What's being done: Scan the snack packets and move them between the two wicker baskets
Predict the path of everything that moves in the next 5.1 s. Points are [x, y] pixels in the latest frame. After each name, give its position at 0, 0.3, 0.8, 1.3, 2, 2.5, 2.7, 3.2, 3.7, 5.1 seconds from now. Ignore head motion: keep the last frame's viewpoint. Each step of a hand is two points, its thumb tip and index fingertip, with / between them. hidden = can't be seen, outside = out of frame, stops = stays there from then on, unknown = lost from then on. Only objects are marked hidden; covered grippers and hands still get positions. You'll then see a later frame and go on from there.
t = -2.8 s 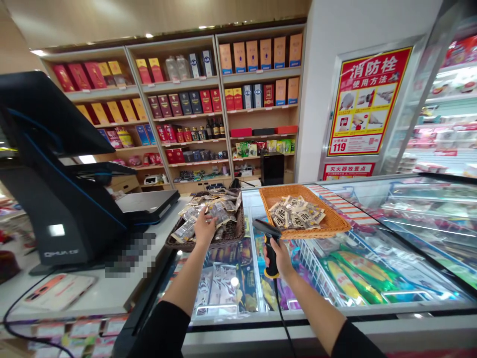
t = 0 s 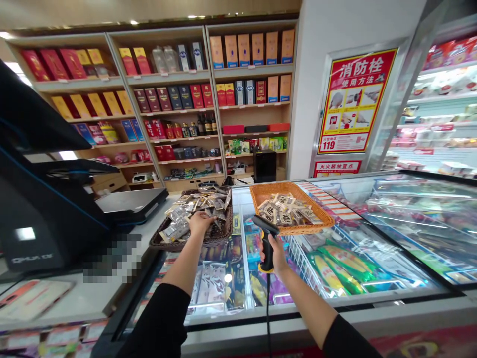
black and yellow barcode scanner: [267, 237] [265, 238] [262, 238] [261, 238] [341, 244] [261, 237] [258, 239] [257, 239] [251, 242] [288, 233]
clear snack packet: [205, 213] [204, 209] [220, 211] [220, 209] [279, 208] hidden hidden hidden hidden hidden
left hand: [214, 217]/[205, 213] [198, 207]/[201, 209] [223, 219]/[219, 211] [221, 219]/[219, 211] [275, 219]/[288, 210] [210, 218]/[213, 211] [217, 214]/[213, 213] [214, 214]/[212, 214] [217, 218]/[207, 219] [240, 207]/[236, 209]
right hand: [269, 233]/[265, 240] [266, 237]/[264, 240] [263, 240]/[262, 243] [262, 242]/[259, 244] [345, 244]/[336, 246] [264, 232]/[261, 238] [260, 234]/[255, 241] [260, 234]/[258, 241] [251, 252]/[251, 254] [289, 233]/[284, 239]

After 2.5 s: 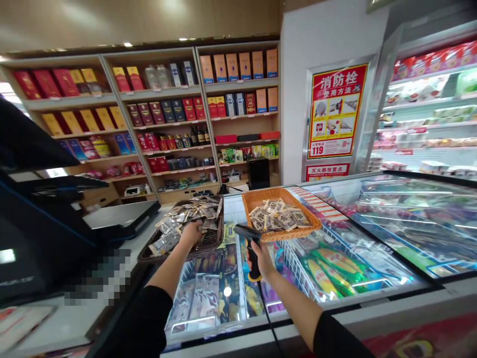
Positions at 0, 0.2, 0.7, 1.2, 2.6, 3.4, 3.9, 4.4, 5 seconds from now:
black and yellow barcode scanner: [251, 246] [249, 248] [248, 247] [241, 251] [277, 239] [240, 251] [233, 253] [281, 240] [289, 239]
clear snack packet: hidden hidden hidden hidden hidden [201, 221] [201, 221] [231, 211] [265, 209]
left hand: [202, 229]/[206, 222] [209, 225]/[205, 224] [207, 225]/[204, 225] [207, 229]/[198, 230] [231, 216]/[227, 218] [199, 229]/[195, 222] [200, 230]/[198, 224] [227, 220]/[230, 212] [264, 221]/[267, 218]
right hand: [253, 240]/[252, 246] [250, 242]/[247, 249] [250, 242]/[249, 249] [241, 261]/[241, 263] [278, 240]/[274, 246] [239, 262]/[239, 262] [233, 267]/[232, 260] [282, 241]/[279, 246] [291, 240]/[285, 245]

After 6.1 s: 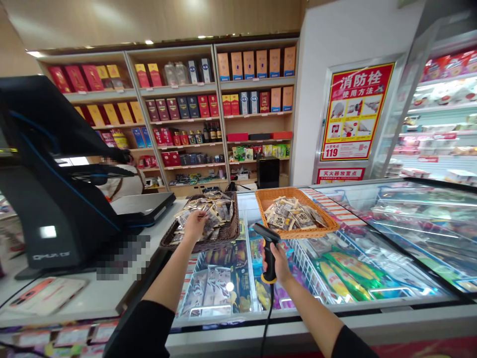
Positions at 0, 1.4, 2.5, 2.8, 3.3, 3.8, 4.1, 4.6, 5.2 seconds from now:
black and yellow barcode scanner: [268, 246] [278, 240] [271, 240] [271, 241] [270, 241] [258, 241] [250, 242] [304, 236] [300, 235]
clear snack packet: [209, 215] [228, 211] hidden hidden hidden hidden hidden hidden hidden
clear snack packet: hidden hidden [205, 227] [216, 226] [217, 228] [215, 214] [216, 214] [267, 216] [283, 206]
left hand: [208, 216]/[206, 215] [226, 215]/[228, 209] [213, 231]/[208, 228] [213, 221]/[212, 218] [215, 222]/[212, 219] [211, 216]/[204, 216] [212, 217]/[206, 216] [257, 217]/[259, 215] [274, 212]/[272, 211]

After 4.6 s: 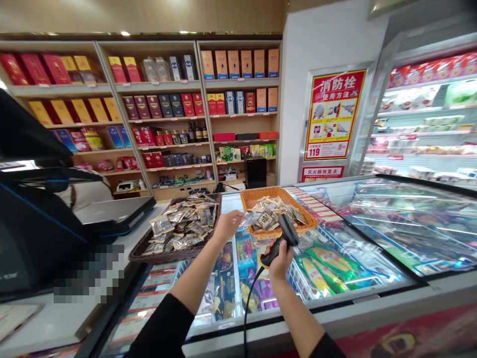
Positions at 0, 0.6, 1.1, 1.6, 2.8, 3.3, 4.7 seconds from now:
black and yellow barcode scanner: [284, 237] [280, 236] [254, 243] [251, 242] [230, 247] [232, 248] [296, 238]
clear snack packet: [250, 218] [265, 207] hidden hidden hidden hidden hidden
clear snack packet: hidden hidden [192, 236] [190, 225] [195, 221] [196, 223] [269, 210]
left hand: [239, 219]/[242, 218] [257, 213]/[256, 212] [204, 240]/[193, 241] [186, 219]/[182, 222] [193, 225]/[189, 223] [191, 224]/[188, 221] [273, 222]/[276, 211]
right hand: [283, 240]/[279, 244] [281, 238]/[276, 244] [255, 245]/[252, 249] [248, 252]/[248, 253] [232, 260]/[231, 261] [233, 260]/[233, 265] [297, 240]/[290, 246]

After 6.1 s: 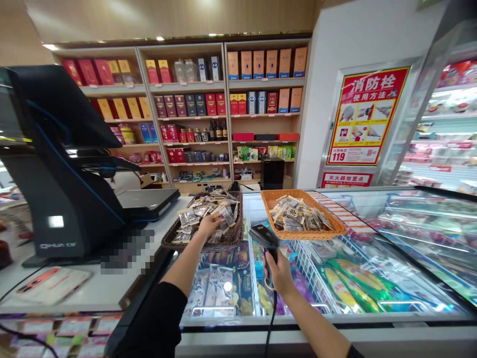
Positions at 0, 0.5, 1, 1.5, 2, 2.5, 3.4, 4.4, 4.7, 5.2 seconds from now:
black and yellow barcode scanner: [266, 243] [256, 244] [309, 241] [293, 237] [256, 245] [266, 244] [251, 244] [312, 237] [280, 235] [279, 238]
clear snack packet: [224, 215] [225, 215] [268, 203] hidden hidden hidden hidden hidden hidden hidden
clear snack packet: hidden hidden hidden hidden [211, 228] [231, 234] [223, 216] [283, 218] hidden hidden
left hand: [227, 221]/[223, 223] [226, 217]/[223, 220] [264, 204]/[264, 201] [237, 213]/[238, 210] [224, 232]/[213, 228] [228, 234]/[228, 228] [218, 215]/[215, 213] [274, 215]/[272, 210] [225, 219]/[224, 216] [226, 223]/[223, 214]
right hand: [265, 254]/[265, 258] [257, 259]/[256, 259] [310, 245]/[303, 248] [293, 242]/[286, 246] [260, 245]/[256, 250] [267, 243]/[264, 247] [254, 258]/[253, 255] [311, 241]/[306, 245] [283, 239]/[279, 243] [280, 241]/[277, 244]

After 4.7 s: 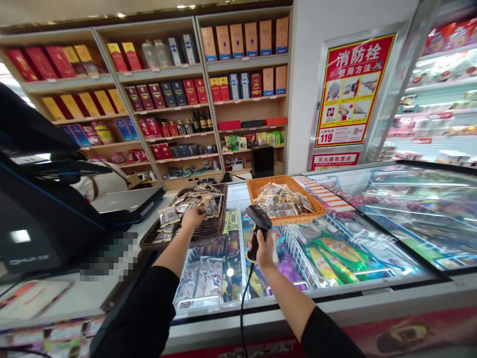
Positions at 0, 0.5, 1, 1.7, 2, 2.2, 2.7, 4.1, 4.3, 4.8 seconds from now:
black and yellow barcode scanner: [259, 226] [258, 228] [249, 228] [238, 233] [241, 234] [259, 228] [290, 226] [250, 235] [242, 233] [231, 236]
clear snack packet: [209, 208] [211, 209] [211, 205] [211, 207] [212, 206] [215, 200] [267, 201] hidden hidden hidden
clear snack packet: hidden hidden hidden hidden hidden hidden hidden [206, 230] [204, 211] [208, 212]
left hand: [208, 214]/[207, 211] [210, 218]/[207, 209] [210, 210]/[208, 213] [212, 214]/[212, 212] [211, 213]/[212, 211] [218, 208]/[219, 205] [269, 206]/[266, 202] [207, 235]/[203, 232] [205, 214]/[205, 214] [205, 210]/[202, 207]
right hand: [260, 230]/[258, 234] [259, 231]/[257, 235] [248, 238]/[248, 243] [239, 245]/[238, 245] [241, 244]/[242, 246] [258, 235]/[256, 239] [290, 229]/[283, 231] [251, 237]/[249, 240] [242, 241]/[243, 245] [233, 250]/[234, 247]

